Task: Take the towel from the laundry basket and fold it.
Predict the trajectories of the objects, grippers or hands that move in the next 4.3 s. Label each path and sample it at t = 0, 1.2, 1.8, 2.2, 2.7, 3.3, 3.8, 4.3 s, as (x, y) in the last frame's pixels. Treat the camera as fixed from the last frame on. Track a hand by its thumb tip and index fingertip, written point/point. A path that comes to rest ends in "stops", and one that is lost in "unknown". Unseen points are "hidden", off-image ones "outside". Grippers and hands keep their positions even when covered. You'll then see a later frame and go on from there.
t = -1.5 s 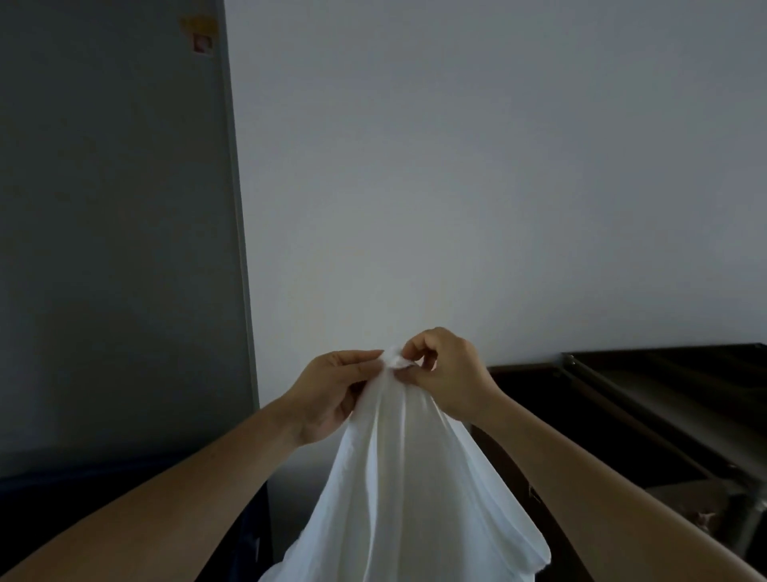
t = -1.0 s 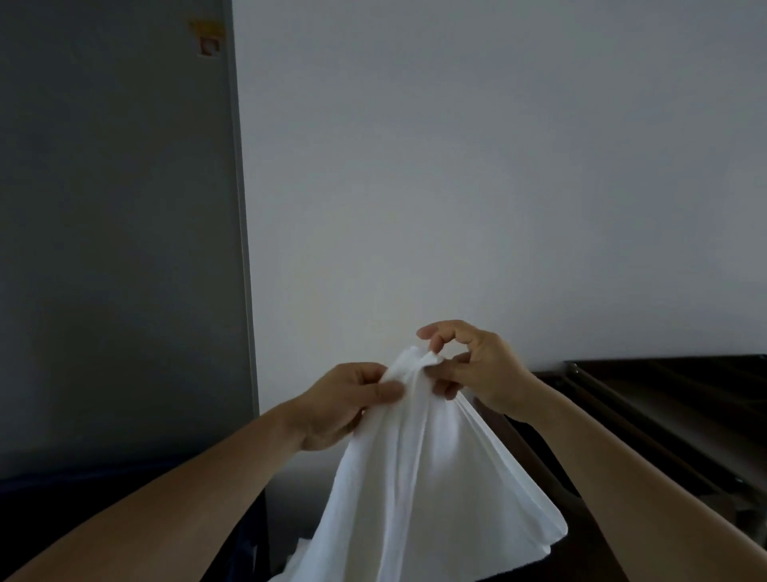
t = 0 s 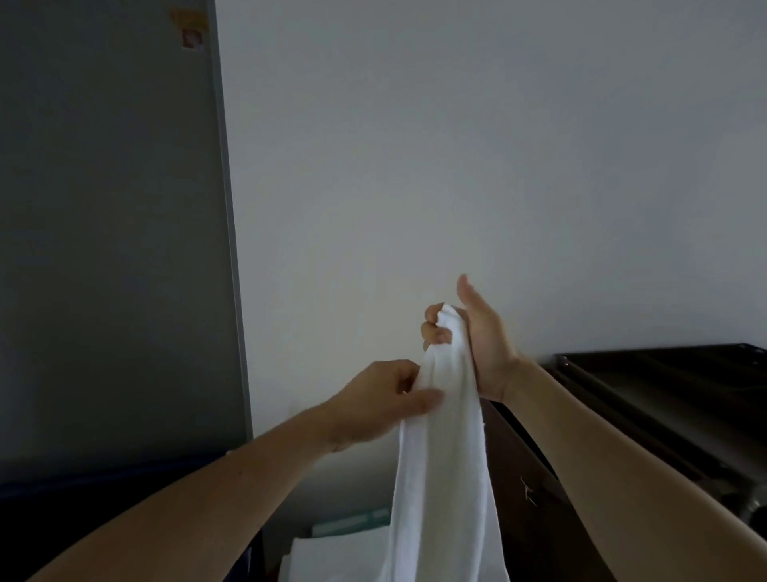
white terry towel: (446, 468) (396, 487) (410, 493) (412, 491) (425, 493) (416, 391) (413, 399) (410, 421)
left hand: (443, 387)/(439, 397) (387, 366)/(397, 379) (402, 361)/(411, 379) (390, 381)/(402, 385) (399, 378)/(408, 395) (400, 314)/(399, 298) (387, 395)/(385, 424) (341, 407)/(356, 414)
right hand: (440, 291)/(438, 327) (398, 353)/(403, 350) (410, 356)/(417, 352) (416, 356)/(422, 351) (413, 355)/(415, 350) (436, 213)/(435, 188) (444, 193)/(445, 174) (477, 205)/(480, 188)

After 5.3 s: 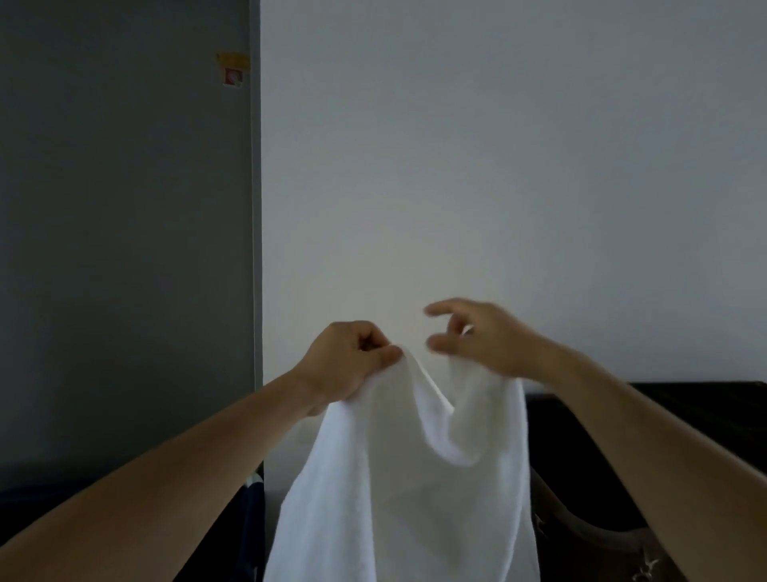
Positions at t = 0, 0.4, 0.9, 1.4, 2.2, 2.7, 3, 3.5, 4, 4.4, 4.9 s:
white terry towel: (407, 486) (417, 494) (427, 459) (436, 460) (451, 464) (427, 448) (424, 446) (423, 514) (439, 526) (437, 544) (430, 539)
left hand: (397, 349)/(388, 358) (426, 372)/(416, 386) (373, 420)/(386, 399) (351, 449)/(358, 405) (330, 505)/(303, 511) (261, 382)/(260, 393) (255, 360)/(255, 357) (316, 384)/(314, 383) (421, 378)/(428, 381) (435, 403)/(420, 414) (426, 388)/(415, 383)
right hand: (423, 345)/(422, 315) (425, 365)/(422, 368) (486, 282)/(479, 283) (484, 276)/(480, 275) (496, 270)/(491, 271) (520, 274)/(518, 275) (534, 286)/(533, 286) (531, 367)/(532, 362) (430, 375)/(435, 363) (443, 389)/(428, 352) (448, 389)/(414, 355)

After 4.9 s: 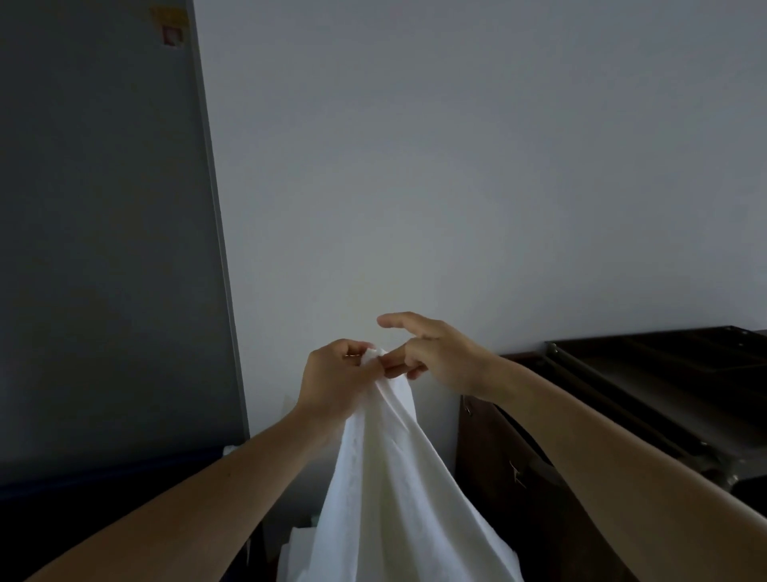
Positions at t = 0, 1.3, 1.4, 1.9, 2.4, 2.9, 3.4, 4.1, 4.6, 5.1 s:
white terry towel: (395, 498) (354, 408) (355, 372) (371, 332) (340, 340) (362, 378) (377, 365) (368, 323) outside outside
left hand: (389, 353)/(378, 350) (245, 258)/(242, 256) (231, 218)/(228, 217) (209, 151)/(216, 145) (201, 145)/(208, 142) (244, 213)/(241, 218) (241, 196)/(244, 197) (219, 186)/(224, 179) (104, 504)/(125, 492) (199, 561)/(210, 568)
right hand: (408, 352)/(375, 321) (476, 335)/(505, 334) (474, 261)/(519, 254) (496, 172)/(500, 168) (453, 216)/(491, 204) (477, 232)/(486, 230) (476, 200)/(483, 201) (472, 200)/(476, 198) (518, 457)/(516, 450) (499, 538)/(495, 526)

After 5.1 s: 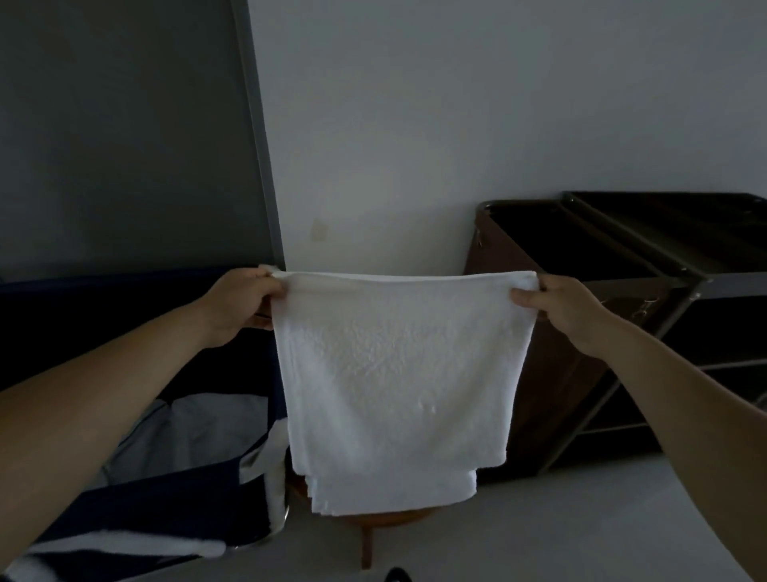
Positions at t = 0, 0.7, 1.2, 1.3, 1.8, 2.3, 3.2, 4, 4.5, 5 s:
white terry towel: (401, 374) (394, 391) (394, 396) (395, 399) (393, 386) (398, 387) (393, 374) stops
left hand: (283, 289)/(292, 294) (327, 336)/(325, 339) (342, 355)/(320, 349) (343, 367)/(317, 362) (346, 411)/(311, 420) (345, 408)/(333, 418) (330, 401)/(314, 414) (386, 403)/(367, 371) (389, 384)/(372, 351) (385, 370)/(370, 344)
right hand: (510, 291)/(506, 289) (452, 335)/(455, 342) (445, 336)/(457, 335) (445, 350)/(457, 350) (462, 409)/(485, 423) (454, 396)/(467, 406) (461, 382)/(474, 396) (419, 396)/(432, 368) (410, 356)/(423, 331) (403, 352)/(412, 330)

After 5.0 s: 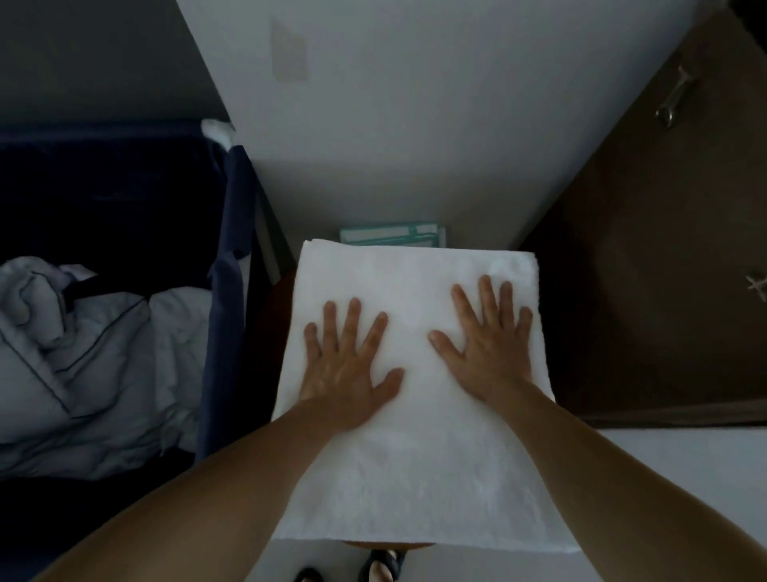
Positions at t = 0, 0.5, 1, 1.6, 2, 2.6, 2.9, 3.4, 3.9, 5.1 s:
white towel with faint yellow stain: (180, 354) (180, 354) (180, 354) (180, 354) (194, 326) (31, 297) outside hidden hidden outside
left hand: (398, 367)/(379, 311) (157, 302)/(133, 250) (52, 316)/(44, 286) (178, 356)/(153, 351) (191, 359)/(178, 360) (98, 285)/(106, 288) outside outside unknown
right hand: (437, 331)/(461, 286) (225, 304)/(251, 242) (94, 337)/(129, 294) (193, 356)/(212, 327) (206, 356)/(222, 330) (88, 334)/(140, 269) outside unknown

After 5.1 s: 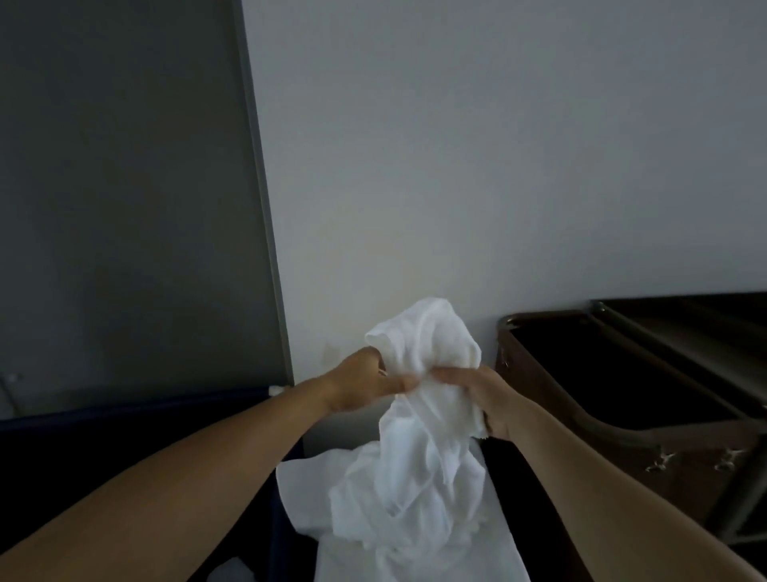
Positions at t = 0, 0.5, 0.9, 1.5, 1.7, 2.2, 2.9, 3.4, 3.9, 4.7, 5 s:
white towel with faint yellow stain: (413, 450) (385, 474) (393, 438) (428, 422) (391, 450) (429, 440) (401, 421) (457, 379) (393, 404) (444, 381) (428, 398)
left hand: (421, 380)/(415, 357) (392, 320)/(393, 342) (367, 353)/(362, 355) (353, 425)/(348, 428) (352, 323)/(343, 339) (366, 328)/(363, 328) (390, 296)/(393, 319) (385, 415)/(383, 424) (407, 257)/(409, 277) (377, 357)/(370, 370) (390, 249)/(383, 273)
right hand: (425, 379)/(435, 382) (404, 372)/(411, 360) (487, 336)/(494, 356) (483, 241)/(478, 265) (440, 353)/(441, 350) (440, 303)/(441, 318) (400, 311)/(406, 312) (454, 178)/(465, 198) (410, 273)/(423, 292) (505, 126)/(494, 167) (449, 254)/(437, 261)

